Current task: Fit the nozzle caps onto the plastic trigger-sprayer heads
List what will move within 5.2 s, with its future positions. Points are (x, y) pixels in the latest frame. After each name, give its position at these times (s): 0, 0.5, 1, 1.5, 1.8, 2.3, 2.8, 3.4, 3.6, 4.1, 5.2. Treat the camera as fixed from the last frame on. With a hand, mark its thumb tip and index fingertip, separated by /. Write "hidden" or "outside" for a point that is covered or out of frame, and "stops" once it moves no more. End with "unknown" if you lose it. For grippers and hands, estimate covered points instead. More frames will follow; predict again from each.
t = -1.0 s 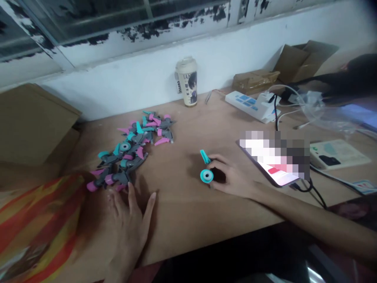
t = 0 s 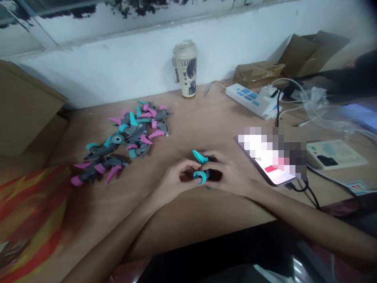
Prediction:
teal and gray trigger-sprayer head: (206, 171) (203, 173) (203, 171) (203, 172) (204, 169) (206, 166) (204, 156) (200, 165) (199, 165) (200, 166) (203, 167)
small white ring insert: hidden hidden hidden hidden hidden hidden (190, 162) (200, 173) (200, 173) (200, 175) hidden
left hand: (201, 181)/(200, 170) (198, 184)/(200, 172) (197, 182)/(200, 171) (199, 182)/(200, 172) (197, 179)/(198, 170) (192, 175)/(196, 177) (186, 162)/(187, 169) (196, 173)/(191, 174) (196, 174)/(195, 173) (195, 177)/(198, 176) (199, 177)/(201, 179)
right hand: (202, 184)/(200, 173) (199, 184)/(196, 177) (200, 180)/(198, 174) (200, 182)/(197, 176) (202, 179)/(199, 173) (204, 175)/(204, 172) (202, 172)/(202, 161) (201, 180)/(198, 170) (201, 180)/(197, 170) (202, 180)/(201, 172) (202, 179)/(203, 174)

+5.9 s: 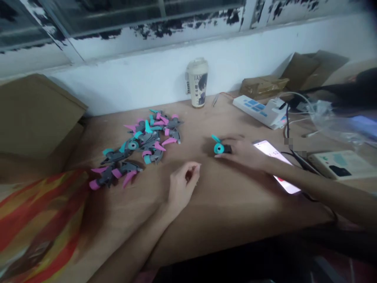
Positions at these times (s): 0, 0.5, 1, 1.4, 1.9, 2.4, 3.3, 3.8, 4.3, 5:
teal and gray trigger-sprayer head: (221, 147) (229, 115) (234, 114) stops
pink and gray trigger-sprayer head: (173, 136) (173, 136) (173, 136) (184, 144) (216, 171) (215, 179) (215, 178) (216, 167) (213, 175) (213, 177)
small white ring insert: hidden hidden hidden hidden (207, 169) hidden hidden (190, 158) (205, 169) (208, 171)
left hand: (198, 169)/(200, 170) (200, 176)/(203, 178) (200, 177)/(203, 179) (201, 178)/(204, 180) (202, 172)/(202, 164) (206, 180)/(205, 172) (205, 176)/(205, 177) (189, 161)/(190, 163) (202, 168)/(202, 171) (205, 174)/(204, 173)
right hand: (218, 156)/(219, 147) (220, 117)/(219, 113) (166, 136)/(169, 132) (178, 149)/(181, 143) (209, 176)/(207, 166) (207, 186)/(207, 174) (208, 179)/(210, 173) (210, 171)/(212, 161) (209, 182)/(205, 164) (208, 183)/(204, 166)

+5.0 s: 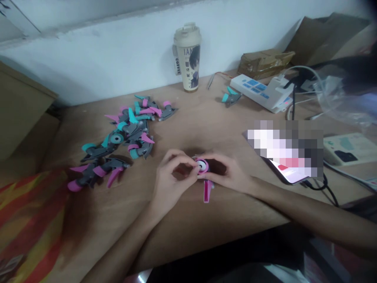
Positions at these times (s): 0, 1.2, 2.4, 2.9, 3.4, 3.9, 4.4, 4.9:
pink and gray trigger-sprayer head: (206, 173) (210, 171) hidden (231, 103) stops
pink and gray trigger-sprayer head: (166, 111) (166, 111) (166, 111) (166, 111) (181, 129) (210, 164) (213, 177) (213, 177)
left hand: (197, 169)/(197, 168) (199, 168)/(200, 170) (187, 162)/(188, 157) (188, 163)/(189, 160) (188, 165)/(190, 161) (195, 168)/(195, 161) (205, 177)/(203, 168) (205, 177)/(201, 169)

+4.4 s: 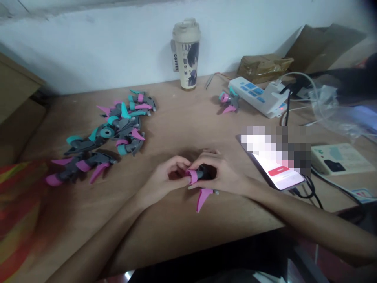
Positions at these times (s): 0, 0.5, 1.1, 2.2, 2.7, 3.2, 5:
pink and gray trigger-sprayer head: (201, 180) (197, 180) (198, 178) (198, 162) (196, 172) (197, 173) (222, 123)
small white ring insert: hidden hidden hidden (178, 152) (192, 167) (193, 168) hidden
left hand: (193, 179)/(192, 170) (193, 180)/(190, 171) (195, 177)/(188, 169) (173, 154)/(176, 157) (187, 166)/(185, 171) (191, 172)/(189, 168) (182, 171)/(186, 169)
right hand: (192, 188)/(193, 172) (193, 184)/(187, 173) (193, 180)/(188, 171) (196, 166)/(198, 152) (193, 179)/(191, 162) (193, 180)/(191, 163) (149, 125)/(153, 123)

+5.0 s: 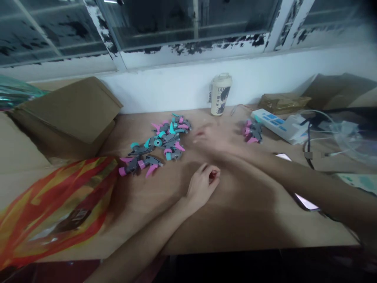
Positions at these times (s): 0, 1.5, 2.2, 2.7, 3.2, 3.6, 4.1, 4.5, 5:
teal and gray trigger-sprayer head: (173, 155) (224, 168) (223, 176) (224, 178) (225, 179) (225, 177) (228, 175) (228, 166) (223, 169)
small white ring insert: hidden hidden hidden hidden hidden hidden hidden (209, 159) (225, 169)
left hand: (217, 175)/(220, 175) (220, 172)/(220, 169) (223, 183)/(223, 176) (225, 181)/(223, 178) (226, 184)/(225, 180) (225, 182)/(224, 177) (218, 176)/(220, 178) (207, 161)/(208, 164) (221, 168)/(220, 173)
right hand: (195, 138)/(196, 136) (226, 176)/(225, 170) (222, 182)/(222, 177) (221, 187)/(224, 181) (220, 189)/(225, 182) (221, 182)/(226, 179) (222, 176)/(228, 176) (224, 173)/(231, 169) (223, 176)/(222, 167)

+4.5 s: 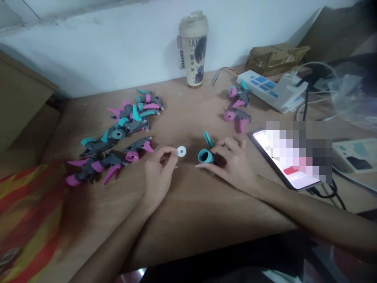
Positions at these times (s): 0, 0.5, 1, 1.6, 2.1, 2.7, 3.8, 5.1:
teal and gray trigger-sprayer head: (207, 153) (201, 159) (201, 162) (202, 162) (200, 161) (201, 158) (200, 165) (217, 116)
small white ring insert: (181, 151) (199, 164) (200, 167) (200, 167) (200, 167) (200, 161) (199, 168) hidden
left hand: (178, 154)/(180, 157) (194, 163)/(194, 169) (196, 168)/(197, 165) (195, 169)/(196, 165) (197, 169)/(201, 168) (196, 168)/(198, 164) (202, 176)/(201, 167) (196, 175)/(196, 169)
right hand: (200, 167)/(210, 158) (199, 171)/(198, 158) (198, 173)/(197, 162) (201, 173)/(201, 163) (201, 169)/(200, 163) (201, 167)/(202, 159) (202, 172)/(201, 164) (115, 148)/(112, 135)

